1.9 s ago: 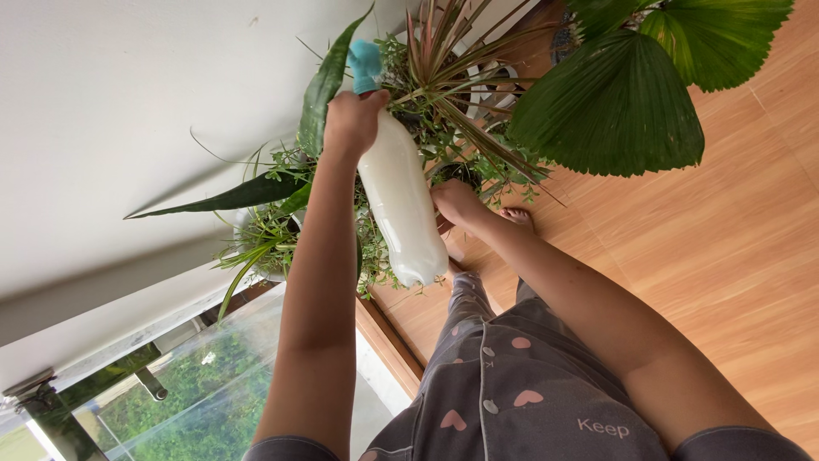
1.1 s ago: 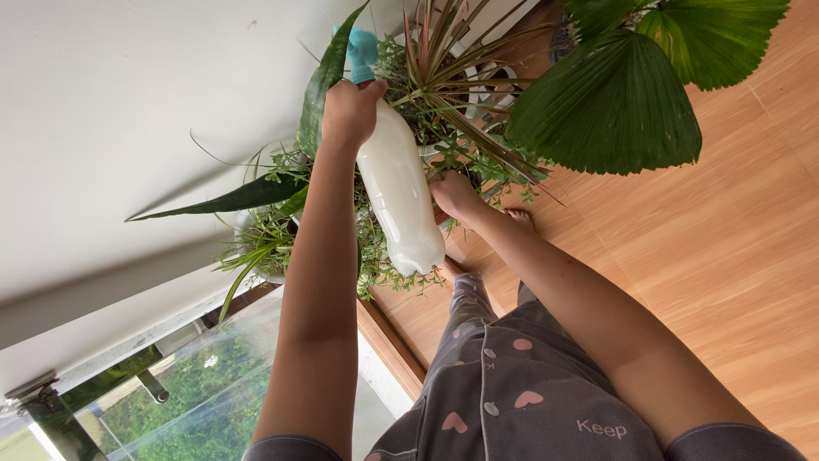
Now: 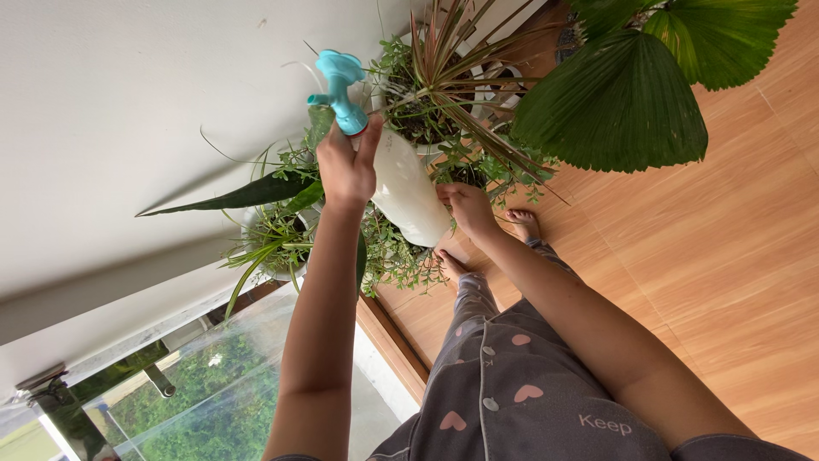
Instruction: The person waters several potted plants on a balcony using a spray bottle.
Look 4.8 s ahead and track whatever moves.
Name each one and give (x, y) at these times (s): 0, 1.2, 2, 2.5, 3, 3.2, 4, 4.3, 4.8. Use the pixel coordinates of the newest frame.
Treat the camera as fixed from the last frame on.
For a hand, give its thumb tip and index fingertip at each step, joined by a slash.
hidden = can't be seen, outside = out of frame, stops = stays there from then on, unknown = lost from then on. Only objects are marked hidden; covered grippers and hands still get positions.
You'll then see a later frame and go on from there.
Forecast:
white plastic bottle with turquoise sprinkler nozzle: (389, 169) (384, 136) (386, 129) (388, 131) (391, 154) (406, 197) (436, 243) (439, 254) (442, 258)
left hand: (376, 118)/(367, 129) (356, 104)/(351, 100) (356, 96)/(351, 97) (360, 100)/(354, 98) (366, 129)/(360, 125) (388, 175)/(384, 176) (441, 224)/(427, 224) (449, 225)/(433, 225) (452, 224)/(440, 228)
right hand: (450, 192)/(438, 190) (479, 230)/(469, 237) (487, 221)/(479, 233) (481, 233)/(476, 243) (488, 235)/(482, 236) (477, 224)/(472, 224) (428, 273)/(443, 233) (430, 276)/(437, 253) (433, 275)/(440, 257)

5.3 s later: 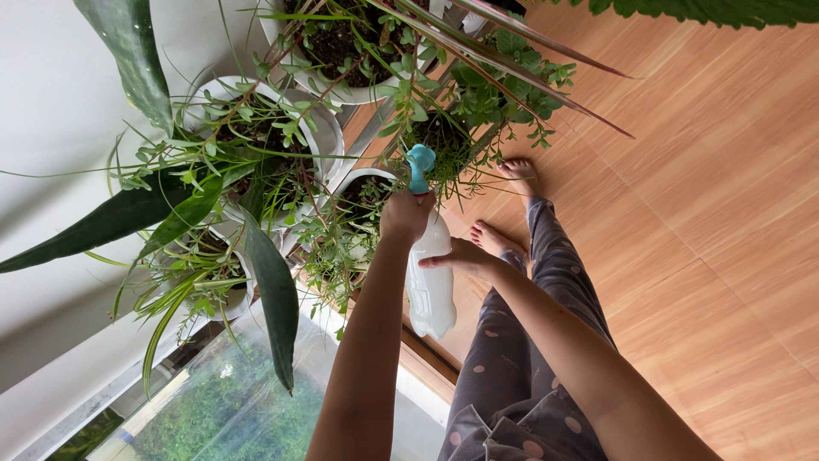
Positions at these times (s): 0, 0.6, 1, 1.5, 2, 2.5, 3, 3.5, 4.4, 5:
white plastic bottle with turquoise sprinkler nozzle: (429, 250) (423, 254) (443, 262) (443, 238) (429, 237) (424, 229) (427, 230) (428, 230) (417, 226) (468, 200)
left hand: (435, 193)/(420, 203) (424, 196)/(410, 208) (450, 205)/(433, 215) (446, 180)/(427, 194) (419, 201)/(404, 207) (416, 203)/(397, 207) (419, 209)/(410, 207) (420, 213)/(411, 209) (414, 212)/(406, 201) (478, 163)/(453, 161)
right hand: (423, 267)/(425, 251) (419, 269)/(422, 254) (439, 279)/(439, 263) (440, 258)/(440, 240) (430, 275)/(441, 224) (426, 271)/(433, 205) (430, 270)/(442, 211) (428, 271)/(441, 212) (473, 249)/(459, 226) (453, 243)/(472, 187)

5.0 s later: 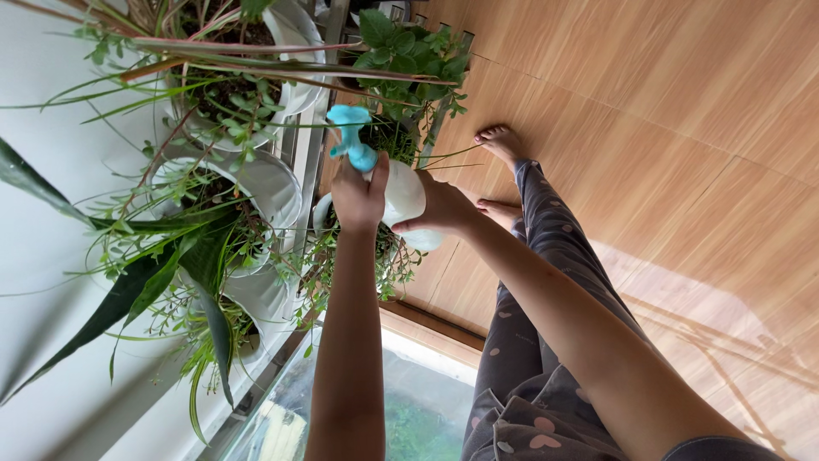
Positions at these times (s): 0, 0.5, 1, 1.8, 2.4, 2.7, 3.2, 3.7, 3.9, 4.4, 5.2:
white plastic bottle with turquoise sprinkler nozzle: (398, 191) (406, 168) (407, 168) (411, 175) (415, 178) (420, 177) (423, 172) (412, 172) (409, 177) (417, 171) (406, 180)
left hand: (384, 156)/(367, 162) (392, 109)/(381, 125) (393, 110)/(384, 131) (400, 114)/(392, 126) (408, 114)/(398, 131) (412, 112)/(404, 129) (412, 119)/(403, 133) (399, 137)/(388, 147) (396, 144)/(386, 152) (413, 123)/(395, 130) (390, 160)/(380, 156)
right hand: (399, 234)/(408, 176) (400, 202)/(414, 165) (401, 199)/(409, 174) (404, 199)/(411, 183) (408, 198)/(413, 182) (413, 199)/(418, 180) (422, 206)/(428, 178) (417, 214)/(431, 159) (414, 220)/(425, 162) (416, 214)/(433, 167) (417, 223)/(415, 148)

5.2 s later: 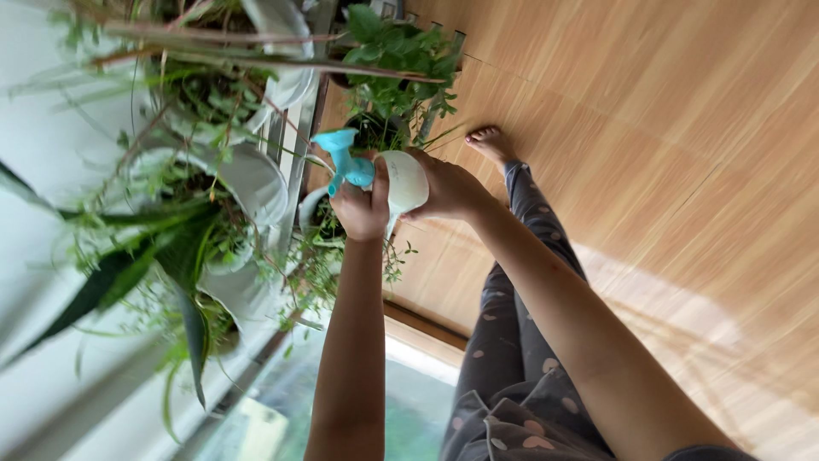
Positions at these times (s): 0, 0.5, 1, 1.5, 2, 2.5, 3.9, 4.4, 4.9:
white plastic bottle with turquoise sprinkler nozzle: (397, 181) (386, 312) (389, 323) (401, 316) (388, 333) (393, 308) (371, 326) (384, 309) (392, 313)
left hand: (381, 160)/(371, 155) (357, 302)/(355, 304) (352, 291)/(356, 296) (331, 259)/(344, 262) (343, 280)/(347, 283) (356, 259)/(353, 257) (321, 285)/(331, 295) (329, 257)/(336, 256) (361, 279)/(357, 278)
right hand: (407, 224)/(407, 148) (412, 343)/(402, 283) (383, 345)/(389, 308) (377, 304)/(390, 294) (369, 337)/(395, 317) (373, 320)/(397, 300) (356, 339)/(371, 302) (364, 315)/(375, 294) (396, 337)/(407, 294)

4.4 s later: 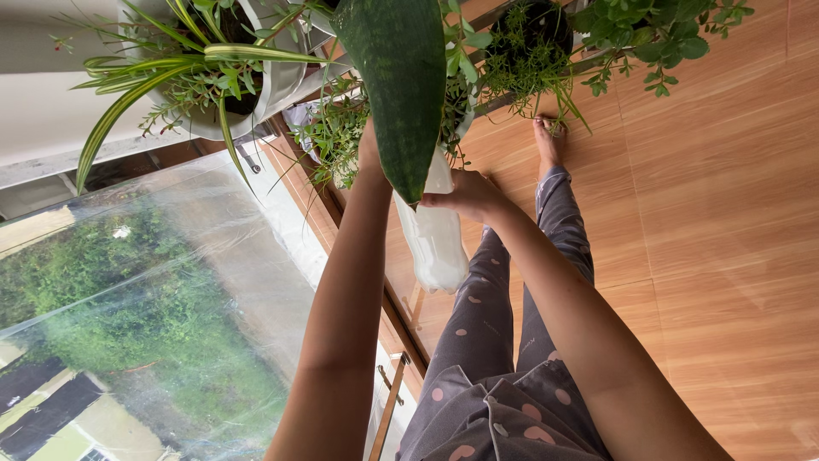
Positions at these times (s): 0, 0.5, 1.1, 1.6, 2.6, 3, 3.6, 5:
white plastic bottle with turquoise sprinkler nozzle: (426, 211) (437, 221) (414, 201) (402, 197) (396, 196) (348, 217) (332, 238) (327, 237)
left hand: (407, 117)/(405, 121) (441, 168)/(430, 162) (393, 165)/(377, 174) (386, 158)/(364, 158) (381, 159)/(365, 161) (319, 191)/(320, 192) (316, 199)/(310, 207) (318, 188)/(315, 196)
right hand: (420, 205)/(427, 191) (430, 247)/(448, 213) (408, 234)/(422, 167) (397, 235)/(408, 153) (396, 235)/(410, 160) (365, 262)/(384, 196) (329, 266)/(357, 235) (314, 248)/(340, 245)

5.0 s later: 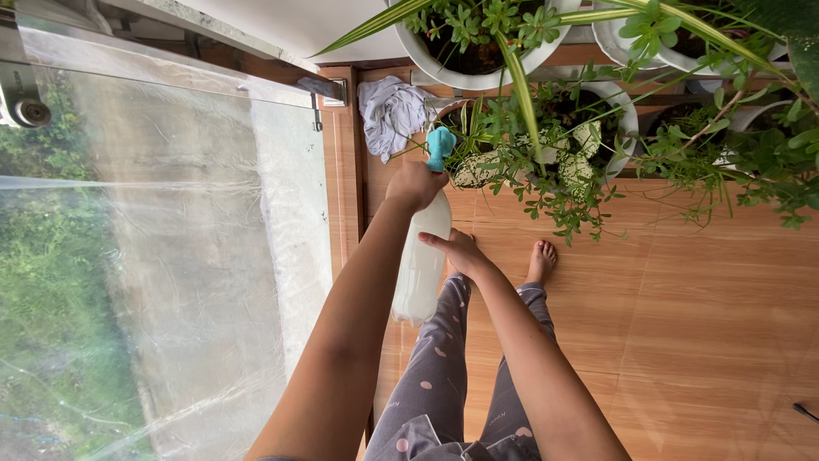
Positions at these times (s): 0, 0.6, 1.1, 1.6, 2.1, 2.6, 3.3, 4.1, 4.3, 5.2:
white plastic bottle with turquoise sprinkler nozzle: (427, 230) (453, 223) (445, 234) (438, 228) (440, 211) (456, 215) (459, 218) (444, 228) (445, 258) outside
left hand: (446, 177)/(428, 183) (477, 176)/(460, 182) (471, 189)/(456, 195) (461, 189)/(437, 189) (457, 185)/(434, 173) (458, 200)/(451, 182) (454, 208)/(440, 187) (421, 226)/(401, 203) (416, 254)/(390, 223) outside
right hand: (422, 237)/(427, 244) (445, 232)/(453, 233) (435, 248)/(439, 240) (426, 252)/(440, 232) (425, 243)/(476, 190) (469, 269)/(467, 264) (471, 268)/(471, 270) (508, 297)/(499, 299) (511, 299)/(497, 300) outside

